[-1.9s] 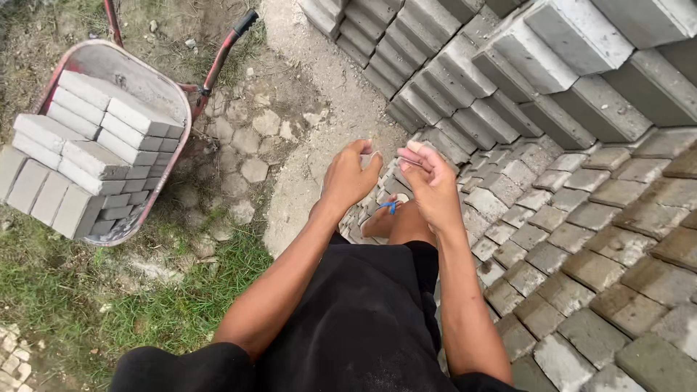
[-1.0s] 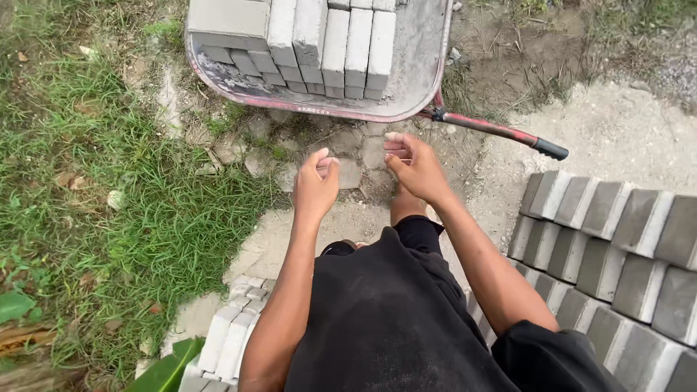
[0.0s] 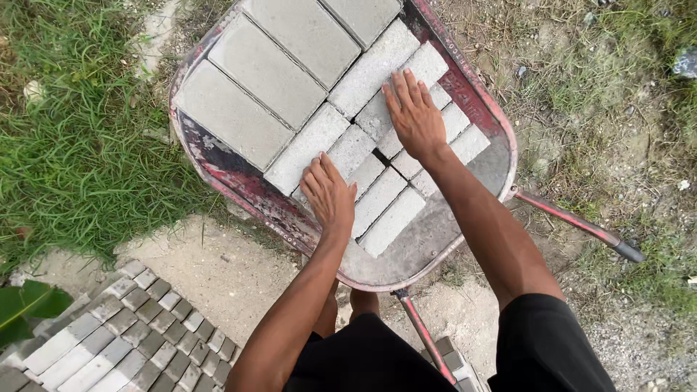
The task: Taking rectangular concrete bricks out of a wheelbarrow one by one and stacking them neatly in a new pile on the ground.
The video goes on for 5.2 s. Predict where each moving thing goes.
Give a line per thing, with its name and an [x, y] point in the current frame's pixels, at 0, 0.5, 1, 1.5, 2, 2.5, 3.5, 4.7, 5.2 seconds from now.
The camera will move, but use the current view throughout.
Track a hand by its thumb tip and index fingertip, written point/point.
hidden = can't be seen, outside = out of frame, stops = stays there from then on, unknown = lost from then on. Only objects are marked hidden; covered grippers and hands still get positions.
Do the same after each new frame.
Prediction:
rough light gray concrete brick: [341, 160] [339, 171] [273, 257] outside outside outside hidden hidden hidden
rough light gray concrete brick: [402, 90] [403, 101] [360, 192] outside outside outside hidden hidden hidden
left hand: [356, 185]/[320, 154] [357, 198]/[336, 161] [290, 289]/[249, 274] outside outside outside unknown
right hand: [408, 115]/[385, 85] [415, 117]/[391, 97] [380, 230]/[393, 179] outside outside outside unknown

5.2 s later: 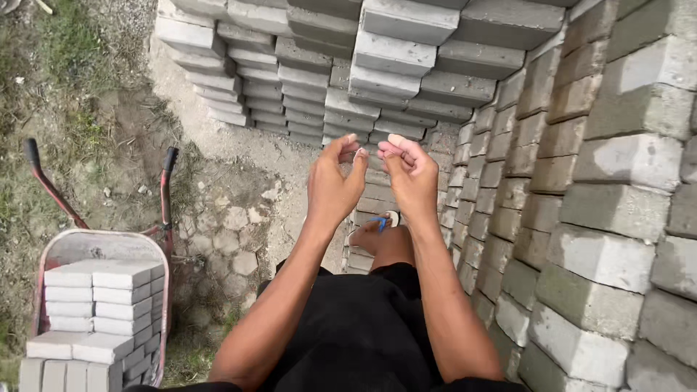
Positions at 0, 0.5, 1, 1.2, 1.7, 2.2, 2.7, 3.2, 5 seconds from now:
rough light gray concrete brick: [103, 347] [103, 347] [103, 347] [103, 347] [103, 347] [104, 341] [114, 348] [228, 325] hidden
rough light gray concrete brick: [51, 345] [51, 345] [51, 345] [51, 345] [51, 345] [55, 338] [63, 344] [186, 357] hidden
left hand: [363, 154]/[355, 139] [205, 216]/[201, 210] [106, 349]/[109, 351] [87, 358]/[91, 363] [76, 348]/[63, 378] [94, 339]/[72, 364] [94, 352]/[107, 371] [191, 342]/[221, 327] unknown
right hand: [384, 155]/[389, 138] [211, 204]/[209, 193] [109, 319]/[98, 319] [84, 329]/[72, 333] [32, 346]/[28, 373] [44, 337]/[45, 358] [43, 342]/[31, 362] [163, 366]/[166, 378] unknown

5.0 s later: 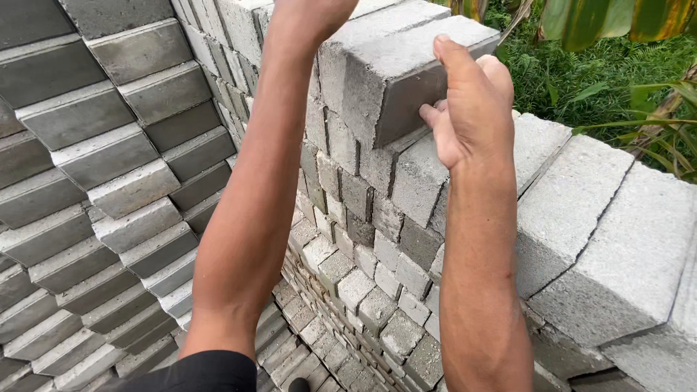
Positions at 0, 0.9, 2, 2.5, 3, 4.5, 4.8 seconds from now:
right hand: [444, 39]/[454, 48] [412, 65]/[459, 70] outside outside outside outside outside

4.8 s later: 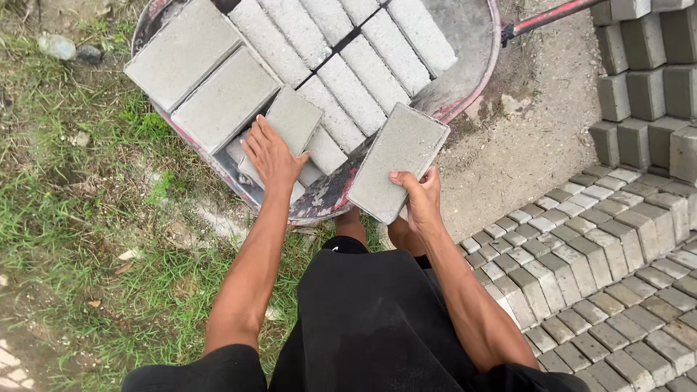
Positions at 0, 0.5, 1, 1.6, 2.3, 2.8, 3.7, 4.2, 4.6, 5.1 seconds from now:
smooth-faced gray concrete brick: [399, 163] [566, 218] outside outside hidden hidden hidden hidden hidden hidden
smooth-faced gray concrete brick: [285, 131] [431, 161] outside outside hidden hidden hidden hidden hidden hidden
left hand: [306, 154]/[259, 118] [443, 188]/[410, 136] outside outside unknown
right hand: [392, 170]/[413, 165] [563, 226]/[569, 227] outside outside unknown

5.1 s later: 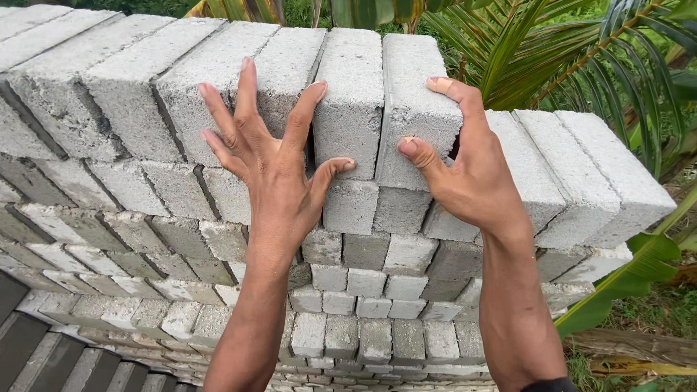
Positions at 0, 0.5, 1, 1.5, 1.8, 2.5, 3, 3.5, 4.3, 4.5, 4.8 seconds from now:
smooth-faced gray concrete brick: [350, 100] outside stops
smooth-faced gray concrete brick: [416, 106] outside stops
left hand: [357, 155]/[322, 85] [310, 234]/[286, 203] outside outside outside unknown
right hand: [408, 138]/[435, 80] [406, 254]/[419, 232] outside outside outside unknown

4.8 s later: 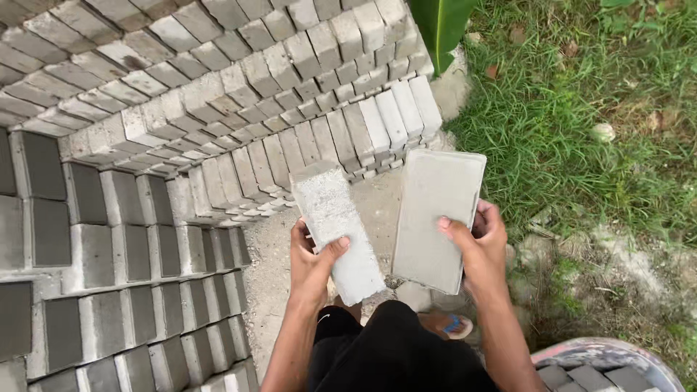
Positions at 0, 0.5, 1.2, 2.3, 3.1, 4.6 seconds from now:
smooth-faced gray concrete brick: [438, 220] [225, 31] hidden hidden hidden hidden
smooth-faced gray concrete brick: [338, 232] [97, 70] hidden hidden hidden hidden
left hand: [353, 235]/[307, 215] [122, 87]/[103, 71] unknown
right hand: [435, 224]/[458, 208] [198, 4]/outside unknown

